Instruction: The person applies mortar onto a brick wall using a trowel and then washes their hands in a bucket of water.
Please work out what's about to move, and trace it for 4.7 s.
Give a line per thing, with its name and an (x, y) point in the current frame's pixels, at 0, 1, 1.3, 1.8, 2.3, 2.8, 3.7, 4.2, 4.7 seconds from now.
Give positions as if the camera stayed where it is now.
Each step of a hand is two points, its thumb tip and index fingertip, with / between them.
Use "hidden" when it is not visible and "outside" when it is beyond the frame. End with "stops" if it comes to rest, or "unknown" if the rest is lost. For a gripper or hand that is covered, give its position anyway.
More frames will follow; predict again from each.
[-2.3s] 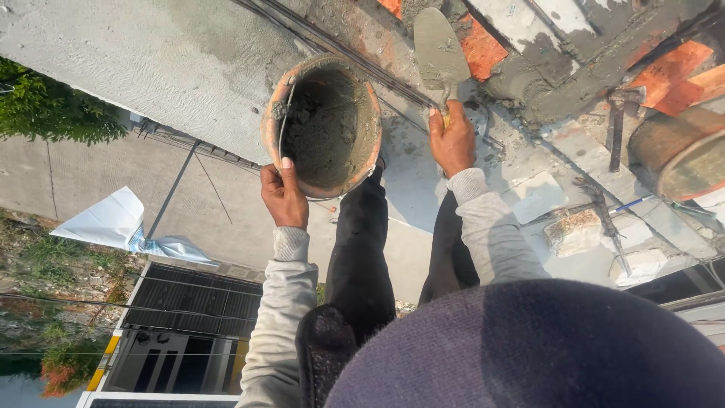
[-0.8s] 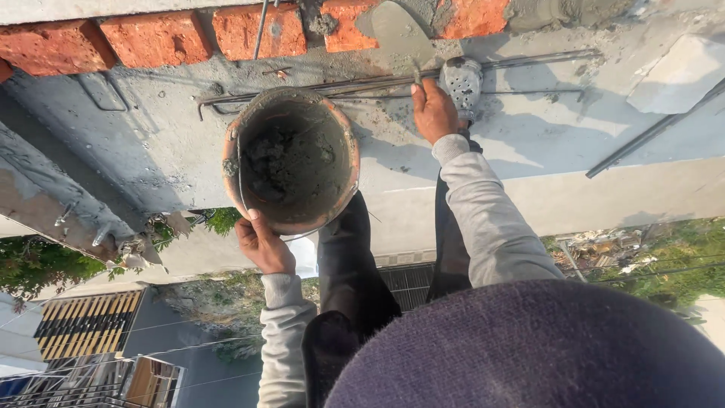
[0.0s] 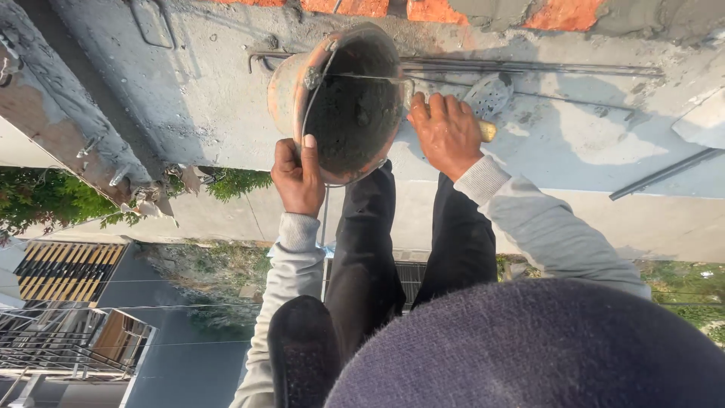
orange mortar bucket with wire handle: (338, 104) (311, 114) (302, 117) (292, 116) (292, 123) (294, 126) (296, 128) (295, 120) (302, 111)
steel trowel with wooden handle: (397, 96) (340, 88) outside (325, 17) (304, 3) (272, 7) outside (365, 6) (395, 22)
left hand: (309, 139)/(306, 155) (267, 153)/(278, 165) (261, 157)/(275, 167) (254, 159)/(268, 167) (256, 164)/(271, 173) (260, 166)/(274, 177) (261, 168)/(274, 179) (258, 160)/(270, 171) (263, 153)/(275, 165)
right hand: (411, 120)/(419, 101) (381, 124)/(377, 99) (352, 44)/(345, 14) (343, 70)/(350, 53) (321, 43)/(324, 44) (289, 44)/(291, 38) (331, 47)/(343, 31) (383, 49)/(375, 54) (401, 74)/(413, 67)

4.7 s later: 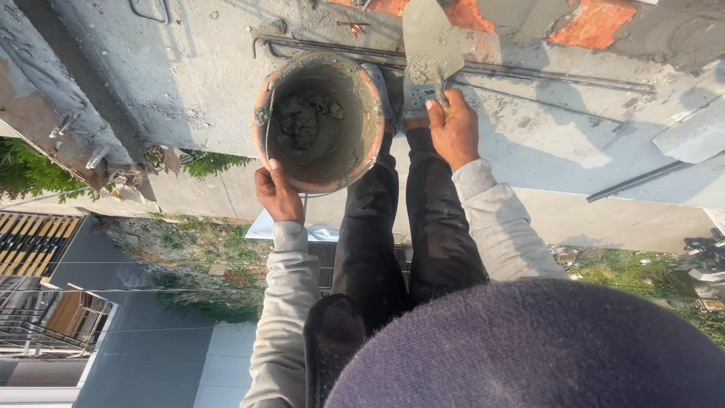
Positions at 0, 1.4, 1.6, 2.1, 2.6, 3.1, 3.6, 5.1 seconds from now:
orange mortar bucket with wire handle: (318, 122) (316, 121) (317, 122) (316, 119) (313, 112) (320, 104) (315, 103) (312, 121)
steel trowel with wooden handle: (433, 50) (401, 32) (428, 39) (445, 23) (441, 10) (452, 60) (347, 74) (361, 143)
left hand: (272, 162)/(281, 175) (273, 165)/(283, 179) (275, 165)/(284, 178) (271, 163)/(281, 176) (269, 157)/(279, 169) (282, 145)/(292, 156) (278, 123)/(288, 136) (289, 128)/(293, 146)
right hand: (431, 103)/(442, 97) (421, 71)/(409, 75) (427, 84)/(428, 88) (439, 63)/(441, 58) (447, 56)/(458, 51) (455, 102)/(469, 86) (406, 129)/(392, 94) (401, 139)/(382, 122)

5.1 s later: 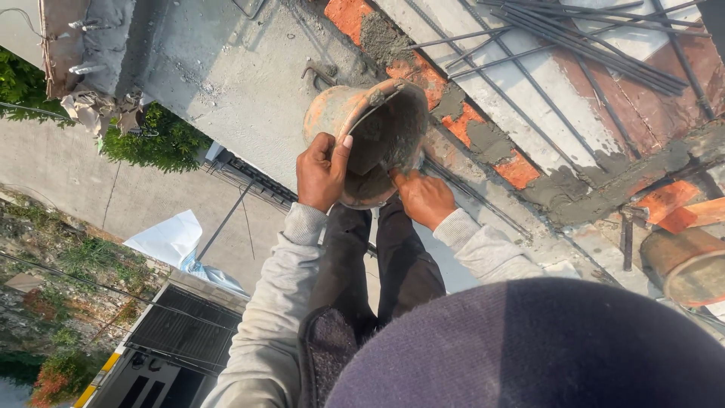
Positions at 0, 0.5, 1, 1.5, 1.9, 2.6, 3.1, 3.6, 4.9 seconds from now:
orange mortar bucket with wire handle: (367, 141) (355, 141) (358, 125) (323, 130) (303, 114) (277, 120) (255, 111) (241, 94) (245, 106)
steel trowel with wooden handle: (372, 179) (377, 159) (374, 152) (334, 160) (379, 65) (448, 85) (365, 63) outside (340, 39)
left hand: (348, 138)/(337, 154) (345, 141)/(332, 155) (348, 158)/(337, 162) (269, 131)/(275, 146) (251, 122)/(259, 138) (232, 129)/(240, 143) (203, 129)/(214, 145) (185, 115)/(200, 130) (203, 119)/(211, 134)
right hand: (406, 187)/(394, 170) (402, 176)/(407, 157) (394, 157)/(389, 151) (368, 193)/(365, 180) (406, 121)/(410, 97) (430, 132)/(438, 127) (362, 99)/(361, 104) (329, 49)/(338, 26) (329, 83)/(332, 81)

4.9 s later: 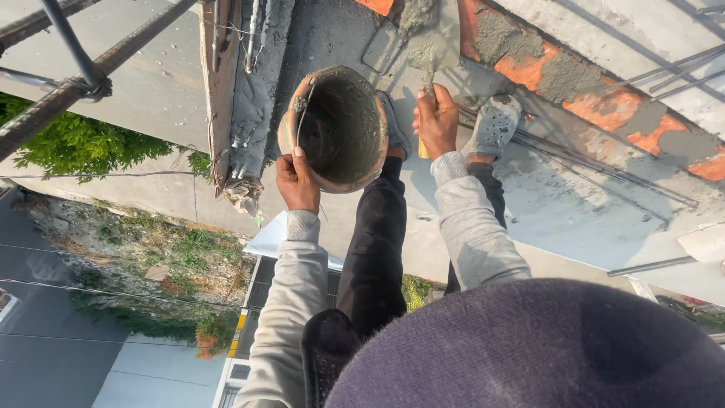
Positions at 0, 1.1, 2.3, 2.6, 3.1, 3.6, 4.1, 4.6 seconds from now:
orange mortar bucket with wire handle: (334, 129) (330, 111) (328, 130) (330, 125) (336, 131) (338, 112) (318, 111) (320, 111)
steel trowel with wooden handle: (434, 41) (427, 65) (343, 133) (356, 132) (350, 161) (449, 98) (437, 73) (434, 77)
left hand: (297, 150)/(304, 161) (303, 141)/(307, 152) (285, 147)/(290, 158) (320, 147)/(311, 158) (281, 158)/(286, 169) (295, 134)/(295, 146) (279, 154)/(260, 152) (280, 165)/(282, 165)
right hand: (420, 94)/(421, 88) (432, 103)/(439, 100) (380, 158)/(374, 139) (370, 154)/(371, 135) (398, 195)/(384, 188) (447, 127)/(459, 104) (422, 107)/(437, 95) (429, 128)/(438, 116)

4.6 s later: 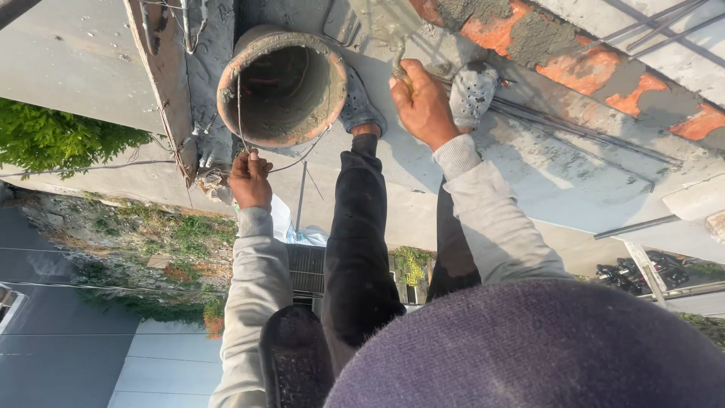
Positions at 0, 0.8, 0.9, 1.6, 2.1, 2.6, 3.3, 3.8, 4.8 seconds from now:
orange mortar bucket with wire handle: (282, 87) (288, 71) (296, 72) (277, 49) stops
steel trowel with wooden handle: (387, 23) (514, 62) (495, 63) outside (462, 62) (490, 76) (543, 108) (635, 127) (580, 53)
left hand: (254, 153)/(257, 152) (242, 131)/(240, 127) (246, 130)/(240, 122) (229, 165)/(218, 164) (300, 193)/(286, 184) (340, 207)/(324, 196) (362, 213)/(352, 198) (358, 195)/(347, 177) (377, 140)/(367, 121)
right hand: (392, 84)/(401, 68) (491, 115)/(496, 102) (473, 130)/(489, 105) (431, 37)/(443, 4) (444, 115)/(457, 108) (464, 114)/(469, 112) (519, 135)/(511, 135) (618, 141)/(607, 140) (544, 71)/(549, 70)

